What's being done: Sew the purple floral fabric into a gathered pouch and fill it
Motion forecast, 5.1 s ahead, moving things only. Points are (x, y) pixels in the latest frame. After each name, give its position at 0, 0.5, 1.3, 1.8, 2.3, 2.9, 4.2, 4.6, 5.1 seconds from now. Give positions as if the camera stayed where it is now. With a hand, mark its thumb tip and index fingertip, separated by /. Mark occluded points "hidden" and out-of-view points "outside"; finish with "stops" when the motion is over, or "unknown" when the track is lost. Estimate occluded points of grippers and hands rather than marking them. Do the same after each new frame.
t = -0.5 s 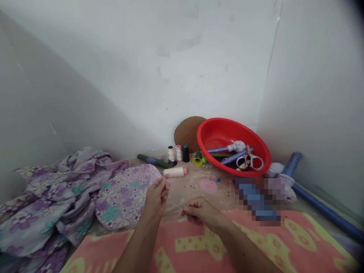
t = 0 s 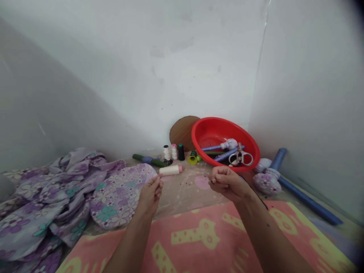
needle with white thread: (204, 177) (202, 176) (204, 181) (202, 171) (204, 182) (197, 189) (194, 183) (221, 163) (266, 154)
left hand: (163, 179)/(163, 177) (164, 191)/(162, 186) (149, 159)/(151, 163) (143, 160)/(143, 164) (170, 179)/(168, 166) (164, 191)/(163, 197) (179, 210)/(178, 219) (160, 191)/(157, 196) (192, 140)/(195, 145)
right hand: (217, 177)/(216, 182) (208, 175)/(211, 181) (211, 183)/(212, 188) (214, 175)/(216, 180) (209, 184)/(214, 192) (203, 189)/(205, 197) (198, 180)/(196, 179) (234, 157)/(234, 158) (304, 150)/(304, 147)

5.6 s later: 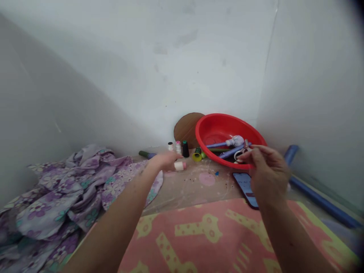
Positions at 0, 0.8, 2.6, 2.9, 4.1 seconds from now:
round purple floral fabric piece: (124, 182) (130, 186) (153, 152) (179, 172) (169, 195)
needle with white thread: (246, 149) (183, 183) (217, 165) (212, 170) (189, 192)
left hand: (178, 170)/(185, 160) (150, 198)/(151, 196) (149, 128)/(149, 134) (179, 177)/(171, 187) (176, 194)/(171, 180)
right hand: (254, 151)/(252, 148) (185, 184)/(185, 188) (218, 166)/(217, 166) unknown

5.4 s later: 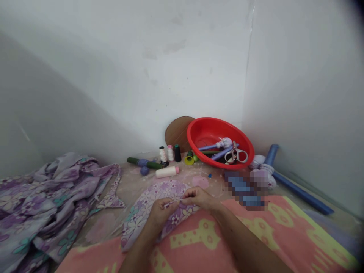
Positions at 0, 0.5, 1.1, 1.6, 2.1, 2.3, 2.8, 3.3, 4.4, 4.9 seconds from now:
right hand: (183, 203)/(184, 205) (184, 205)/(185, 206) (183, 204)/(185, 206) (184, 194)/(183, 196) (187, 197)/(183, 199) (188, 201)/(183, 205) (189, 202)/(183, 206) (187, 204)/(182, 206) (189, 205)/(183, 207) (189, 206)/(183, 210)

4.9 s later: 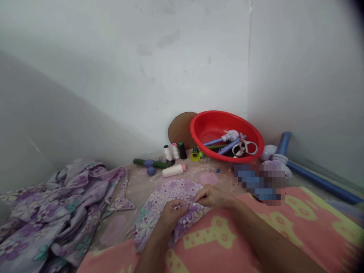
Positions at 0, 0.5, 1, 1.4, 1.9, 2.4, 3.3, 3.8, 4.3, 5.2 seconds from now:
needle with white thread: (192, 201) (189, 200) (185, 199) (184, 200) (218, 166) (219, 164) (207, 172) (234, 162) (218, 174) (188, 196)
left hand: (190, 205)/(189, 210) (191, 205)/(189, 211) (189, 203)/(190, 205) (188, 201)/(187, 204) (184, 197)/(184, 203) (182, 197)/(182, 204) (182, 197)/(183, 203) (180, 196)/(181, 202) (178, 195)/(179, 200) (181, 198)/(180, 203)
right hand: (199, 204)/(193, 209) (198, 206)/(190, 205) (190, 206)/(186, 199) (188, 200)/(184, 202) (227, 161)/(227, 162) (220, 164)/(219, 165) (208, 174)/(208, 176) (244, 156)/(242, 156) unknown

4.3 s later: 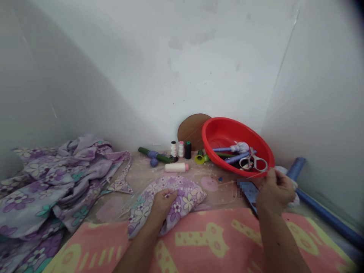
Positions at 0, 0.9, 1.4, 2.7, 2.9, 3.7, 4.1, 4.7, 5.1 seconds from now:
needle with white thread: (223, 181) (189, 195) (187, 196) (186, 197) (186, 197) (187, 197) (187, 198) (189, 202) (192, 202)
left hand: (179, 192)/(178, 197) (182, 195)/(179, 200) (181, 196)/(179, 199) (182, 197)/(180, 201) (182, 197)/(181, 202) (180, 196)/(178, 202) (180, 197)/(180, 203) (186, 206)/(186, 212) (186, 206)/(182, 213)

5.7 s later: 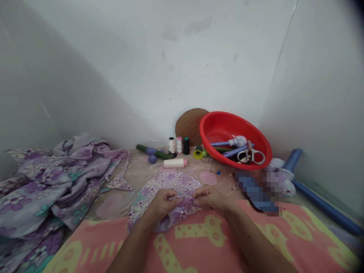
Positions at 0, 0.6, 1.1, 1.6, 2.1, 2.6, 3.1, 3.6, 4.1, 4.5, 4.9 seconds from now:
left hand: (184, 199)/(180, 206) (185, 199)/(183, 206) (188, 201)/(185, 207) (181, 199)/(173, 203) (180, 197)/(178, 202) (180, 196)/(177, 203) (183, 198)/(178, 206) (181, 197)/(177, 204) (180, 196)/(176, 202) (182, 196)/(178, 203) (184, 198)/(179, 205)

